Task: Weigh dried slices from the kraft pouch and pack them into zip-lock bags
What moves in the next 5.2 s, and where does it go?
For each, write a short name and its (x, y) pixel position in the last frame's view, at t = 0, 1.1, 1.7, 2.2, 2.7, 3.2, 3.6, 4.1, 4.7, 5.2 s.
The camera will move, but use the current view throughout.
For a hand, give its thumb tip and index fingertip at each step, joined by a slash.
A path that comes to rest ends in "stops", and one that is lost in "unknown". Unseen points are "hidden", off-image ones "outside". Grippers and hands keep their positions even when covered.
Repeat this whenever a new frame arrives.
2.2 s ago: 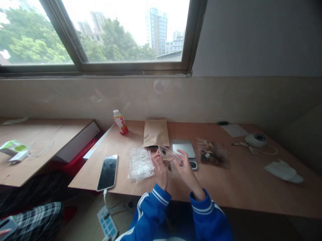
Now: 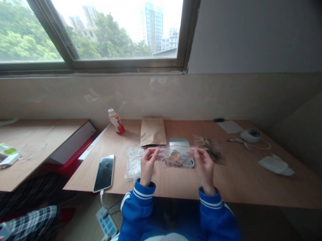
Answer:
clear zip-lock bag of dried slices: (175, 158) (173, 147) (175, 150) (176, 155) (179, 158) (176, 159) (175, 160) (176, 162) (179, 163) (180, 161)
left hand: (159, 150)/(159, 151) (159, 141)/(160, 140) (158, 145)/(160, 146) (164, 150)/(164, 148) (168, 152)/(167, 149) (168, 153)/(168, 153) (168, 154)/(168, 154) (170, 157)/(171, 155) (175, 157)/(174, 156) (176, 155)/(176, 155)
right hand: (195, 151)/(192, 150) (185, 141)/(184, 139) (189, 145)/(187, 142) (185, 149)/(183, 149) (188, 151)/(186, 149) (181, 153)/(180, 153) (182, 154)/(180, 155) (180, 157)/(179, 157) (183, 159)/(180, 158) (180, 154)/(179, 155)

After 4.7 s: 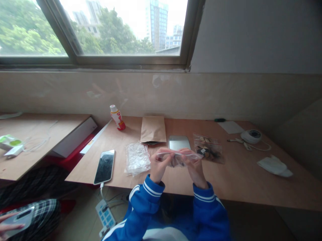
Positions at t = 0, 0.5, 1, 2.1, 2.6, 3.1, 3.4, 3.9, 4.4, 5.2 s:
clear zip-lock bag of dried slices: (178, 159) (178, 157) (199, 157) (212, 151) stops
dark round dried slice: hidden hidden hidden hidden hidden hidden hidden (182, 138) (176, 142) (175, 141)
left hand: (174, 154)/(173, 153) (175, 152)/(175, 152) (174, 149)/(176, 144) (153, 138)/(154, 134) (155, 141)/(155, 137) (153, 139)/(154, 136) (155, 140)/(156, 136) (152, 137)/(152, 135) (153, 138)/(153, 135) (157, 141)/(157, 138)
right hand: (181, 155)/(179, 155) (179, 151)/(178, 152) (200, 149)/(200, 149) (170, 144)/(164, 143) (154, 141)/(153, 142) (160, 142)/(155, 142) (163, 146)/(159, 146) (186, 143)/(185, 140) (181, 146)/(176, 141) (164, 144)/(160, 146)

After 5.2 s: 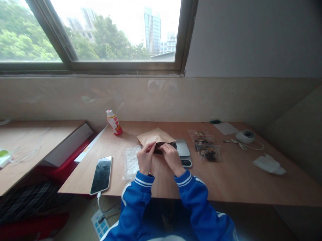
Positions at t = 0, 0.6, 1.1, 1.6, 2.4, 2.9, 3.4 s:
left hand: (155, 145)/(155, 142) (151, 141)/(151, 139) (152, 146)/(152, 143) (151, 145)/(151, 143) (151, 142)/(151, 140) (150, 149)/(151, 146) (151, 150)/(151, 147)
right hand: (162, 148)/(158, 150) (186, 147)/(186, 146) unknown

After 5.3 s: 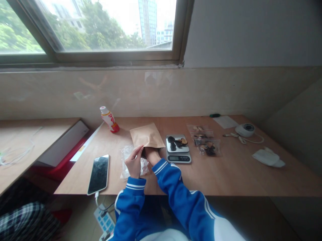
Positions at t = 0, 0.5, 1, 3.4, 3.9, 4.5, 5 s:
tan dried slice: hidden hidden (175, 150) (182, 147) stops

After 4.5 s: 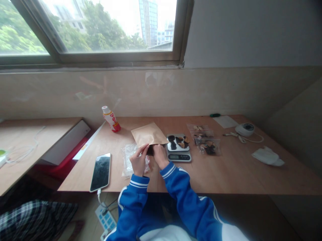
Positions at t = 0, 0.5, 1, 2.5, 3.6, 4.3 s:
clear zip-lock bag with red seal: hidden hidden hidden (146, 159) (160, 151) (163, 150)
thin pale dried slice: hidden (157, 148) (178, 144) (177, 143) (177, 143) hidden
left hand: (148, 148)/(148, 145) (146, 146)/(146, 144) (146, 146)/(146, 143) (150, 158)/(151, 157) (154, 153)/(153, 155) (160, 154)/(159, 157)
right hand: (153, 146)/(150, 148) (163, 149)/(159, 146) (184, 148)/(180, 144) (164, 161)/(162, 157) (182, 148)/(181, 142) (182, 144)/(183, 143)

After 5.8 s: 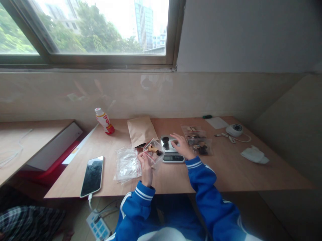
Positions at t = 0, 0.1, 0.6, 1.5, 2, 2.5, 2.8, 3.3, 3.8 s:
clear zip-lock bag with red seal: (153, 153) (153, 153) (156, 153) (152, 154) (153, 153) (158, 157) (167, 153) (160, 156) (165, 156)
dark round dried slice: (166, 140) (166, 140) (166, 140) (171, 139) (157, 147) hidden hidden hidden hidden
left hand: (144, 154)/(146, 152) (143, 154)/(144, 152) (147, 152)/(150, 145) (143, 152)/(148, 144) (144, 149)/(150, 143) (140, 148)/(152, 143) (156, 161)/(158, 148) (142, 149)/(148, 152) (156, 153)/(157, 149)
right hand: (172, 143)/(170, 137) (171, 145)/(170, 139) (166, 142)/(165, 137) (169, 138)/(169, 135) (164, 139)/(158, 134) (165, 143)/(164, 146) (175, 138)/(174, 143) (176, 142)/(174, 146) (169, 148)/(166, 148)

